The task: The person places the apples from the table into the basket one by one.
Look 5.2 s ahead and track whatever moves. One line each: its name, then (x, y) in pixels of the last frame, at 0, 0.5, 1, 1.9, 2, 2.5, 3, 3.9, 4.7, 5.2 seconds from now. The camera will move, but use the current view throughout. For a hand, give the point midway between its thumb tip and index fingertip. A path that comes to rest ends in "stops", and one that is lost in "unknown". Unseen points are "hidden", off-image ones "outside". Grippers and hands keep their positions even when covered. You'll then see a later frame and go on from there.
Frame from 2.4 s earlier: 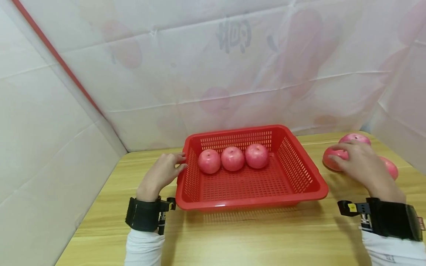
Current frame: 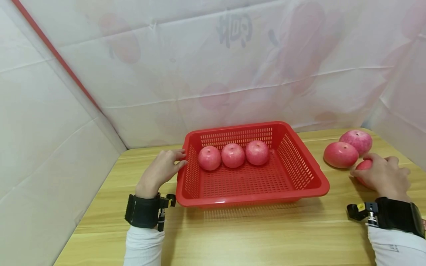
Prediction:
pinkish-red apple: (373, 173) (373, 173) (378, 164) (373, 156) (371, 156) (365, 150) (357, 151) (342, 143) (331, 144) (326, 144)
right hand: (368, 167) (368, 167) (378, 155) (374, 149) (372, 148) (367, 138) (358, 138) (338, 132) (327, 135) (323, 135)

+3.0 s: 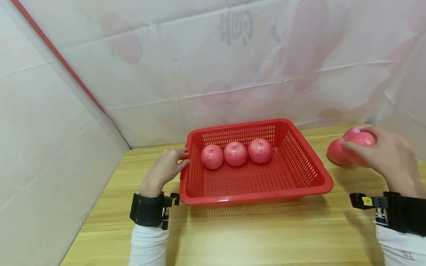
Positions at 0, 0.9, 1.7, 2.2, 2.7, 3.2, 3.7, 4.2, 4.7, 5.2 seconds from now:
pinkish-red apple: (361, 148) (346, 140) (335, 141) (330, 141) (325, 140) (317, 139) (304, 139) (291, 138) (278, 138) (272, 140)
right hand: (362, 134) (342, 129) (330, 132) (327, 132) (322, 131) (311, 132) (297, 135) (285, 133) (272, 137) (266, 139)

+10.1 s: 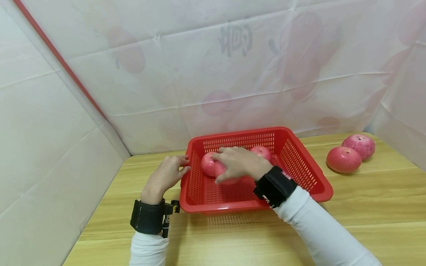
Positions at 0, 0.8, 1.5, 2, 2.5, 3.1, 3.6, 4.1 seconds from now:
pinkish-red apple: (226, 171) (223, 176) (222, 182) (216, 191) (213, 196) stops
right hand: (216, 171) (214, 182) (213, 189) (215, 191) (215, 193) (215, 193) (215, 190) (224, 177)

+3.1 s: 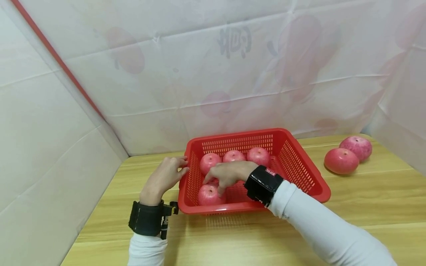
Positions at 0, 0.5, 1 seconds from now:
right hand: (214, 193) (214, 190) (223, 177)

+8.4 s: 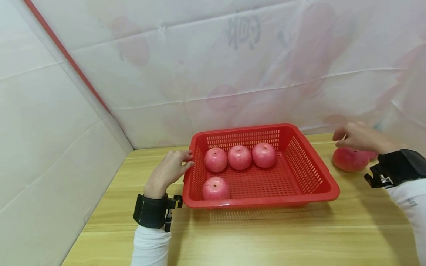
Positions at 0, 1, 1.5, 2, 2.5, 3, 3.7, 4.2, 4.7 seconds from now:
pinkish-red apple: (351, 159) (351, 159) (350, 163) (350, 162) (349, 160) (350, 152) (350, 146) (348, 143) (339, 137)

